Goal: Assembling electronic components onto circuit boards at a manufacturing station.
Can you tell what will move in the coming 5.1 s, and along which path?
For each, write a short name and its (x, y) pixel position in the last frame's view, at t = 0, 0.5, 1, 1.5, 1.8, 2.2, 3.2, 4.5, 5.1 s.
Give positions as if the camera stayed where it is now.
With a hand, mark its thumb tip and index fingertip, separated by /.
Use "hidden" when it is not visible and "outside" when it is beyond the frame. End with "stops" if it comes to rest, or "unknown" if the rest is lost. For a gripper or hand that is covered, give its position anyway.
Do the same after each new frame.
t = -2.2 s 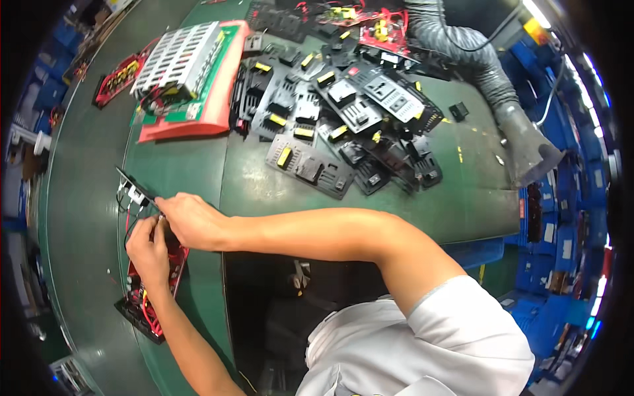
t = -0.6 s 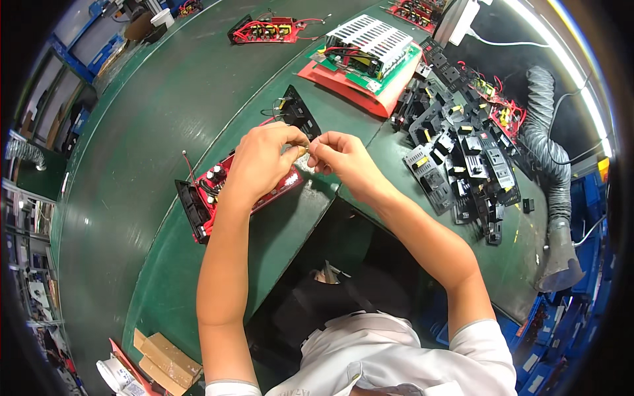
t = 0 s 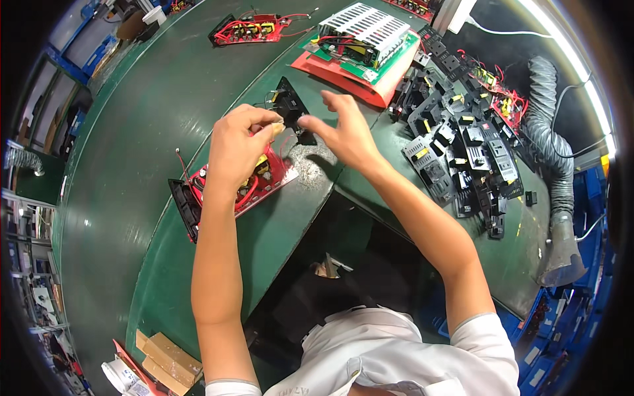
red circuit board with wires: (236, 188) (236, 188) (236, 188) (236, 188) (236, 188) (236, 188) (231, 186) hidden (111, 310)
black plastic end panel: (293, 111) (291, 101) (295, 99) (298, 98) (301, 97) (305, 96) (278, 108) hidden hidden
red circuit board with wires: (247, 31) (247, 31) (247, 31) (247, 31) (247, 31) (247, 31) (247, 31) (160, 120) (169, 139)
left hand: (276, 128)/(275, 117) (282, 139)/(281, 132) (280, 139)/(281, 130) (277, 137)/(276, 128) (283, 138)/(282, 131) (285, 138)/(284, 131) (189, 196)/(153, 167) (137, 110)/(136, 104) (116, 150)/(120, 147)
right hand: (303, 121)/(319, 98) (301, 136)/(298, 111) (299, 138)/(299, 110) (300, 137)/(298, 112) (300, 137)/(297, 111) (300, 137)/(298, 111) (308, 134)/(307, 116) (284, 163)/(277, 145) (294, 187)/(293, 170)

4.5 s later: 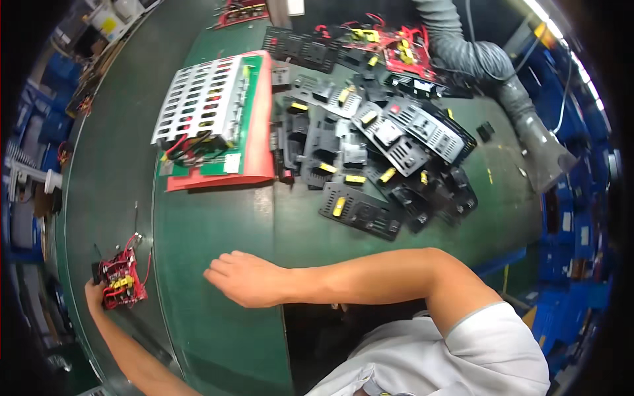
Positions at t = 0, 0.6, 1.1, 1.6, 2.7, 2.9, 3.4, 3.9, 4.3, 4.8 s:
red circuit board with wires: (121, 280) (138, 321) (210, 333) (210, 333) (211, 337) (211, 337) (218, 335) (210, 333) (216, 337) (216, 337)
black plastic end panel: (428, 129) (428, 129) (425, 122) (385, 147) (316, 270) (311, 264) (319, 238) (305, 218) (285, 243) (285, 243)
left hand: (99, 281)/(94, 275) (113, 345)/(113, 338) (163, 352)/(142, 342) (283, 319)/(265, 294) (264, 321)/(261, 302) (258, 322)/(243, 304) (257, 330)/(244, 316) (238, 320)/(224, 307) (209, 291)/(195, 273) (204, 260)/(189, 241)
right hand: (228, 288)/(212, 276) (250, 305)/(238, 292) (415, 139)/(414, 105) (430, 127)/(394, 138) (330, 264)/(321, 261) (325, 263)/(317, 254) (336, 265)/(324, 228) (317, 215)/(310, 207) (329, 317)/(318, 295) (402, 271)/(396, 273)

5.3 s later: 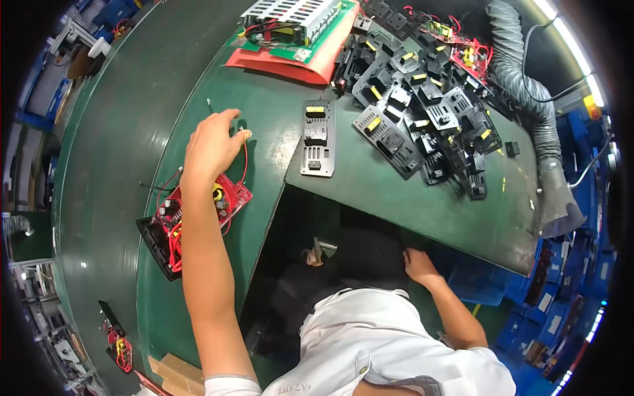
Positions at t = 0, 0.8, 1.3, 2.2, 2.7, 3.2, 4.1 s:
black plastic end panel: (318, 138) (314, 132) (294, 92) (264, 101) (255, 118) (252, 114) (256, 110)
left hand: (247, 131)/(236, 112) (254, 135)/(257, 107) (238, 140)/(241, 114) (216, 125)/(217, 116) (229, 128)/(230, 115) stops
right hand: (400, 254)/(405, 251) (312, 142)/(334, 102) (290, 106)/(277, 86) (264, 96)/(250, 97) (253, 115)/(240, 110) (249, 119)/(241, 103) (250, 125)/(250, 94)

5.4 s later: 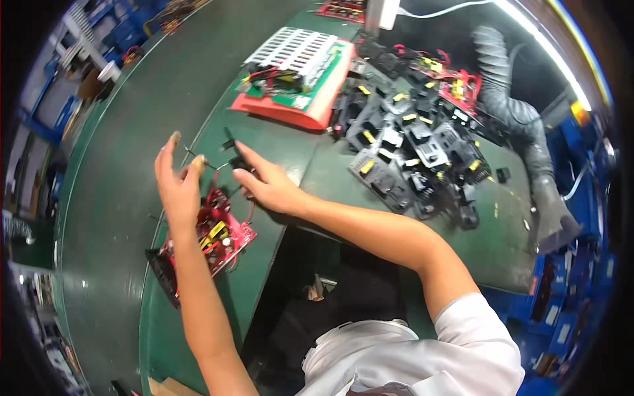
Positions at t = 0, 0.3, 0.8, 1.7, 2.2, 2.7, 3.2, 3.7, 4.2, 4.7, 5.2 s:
left hand: (192, 157)/(177, 135) (192, 151)/(196, 141) (209, 171)/(209, 166) (215, 170)/(214, 166) (176, 178)/(168, 165) (166, 231)/(150, 201) (142, 219)/(141, 221) (191, 188)/(189, 178) (209, 199)/(202, 190) (207, 193)/(205, 180) (215, 193)/(215, 183)
right hand: (236, 173)/(237, 140) (243, 174)/(237, 152) (240, 180)/(233, 156) (239, 180)/(234, 155) (247, 168)/(239, 156) (241, 171)/(236, 149) (239, 173)/(234, 149) (238, 161)/(233, 154) (232, 165)/(225, 162) (230, 169)/(220, 164) (226, 167)/(216, 164)

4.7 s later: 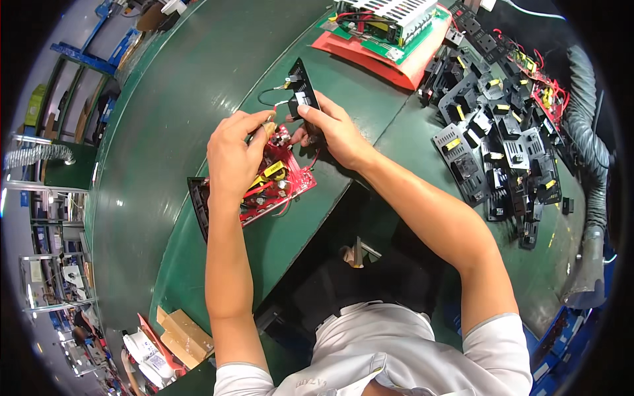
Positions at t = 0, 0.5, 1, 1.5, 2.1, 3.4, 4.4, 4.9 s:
black plastic end panel: (304, 97) (303, 97) (297, 98) (293, 104) (305, 106) (301, 106) stops
left hand: (271, 127)/(271, 113) (279, 128)/(282, 119) (273, 129)/(277, 121) (280, 132)/(280, 128) (255, 148)/(257, 136) (242, 112)/(247, 96) (248, 117)/(252, 104) (264, 111)/(265, 99)
right hand: (302, 106)/(291, 99) (298, 103)/(286, 99) (291, 116)/(292, 87) (291, 118)/(290, 91) (305, 110)/(296, 110) (299, 115)/(293, 106) (300, 109)/(289, 101) (297, 118)/(299, 81)

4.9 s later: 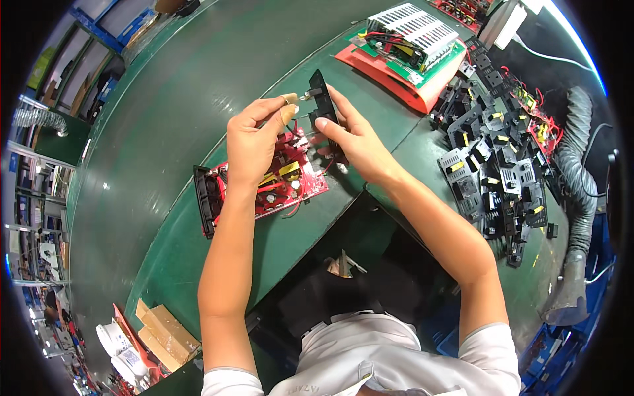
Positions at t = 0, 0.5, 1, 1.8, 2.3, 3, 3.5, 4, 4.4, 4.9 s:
black plastic end panel: (324, 111) (334, 121) (327, 122) (326, 132) (325, 132) (324, 114) stops
left hand: (290, 109)/(292, 98) (299, 113)/(301, 101) (291, 117)/(296, 106) (297, 122)/(298, 113) (295, 125)/(296, 120) (237, 116)/(233, 92) (310, 156)/(317, 127) (306, 144)/(314, 134) (335, 172)/(342, 152) (344, 170)/(347, 161)
right hand: (319, 122)/(323, 88) (328, 130)/(332, 100) (320, 139)/(324, 94) (318, 147)/(321, 102) (319, 155)/(320, 106) (325, 173)/(312, 147) (329, 145)/(329, 144) (331, 173)/(337, 168) (348, 165)/(346, 158) (366, 155)/(368, 162)

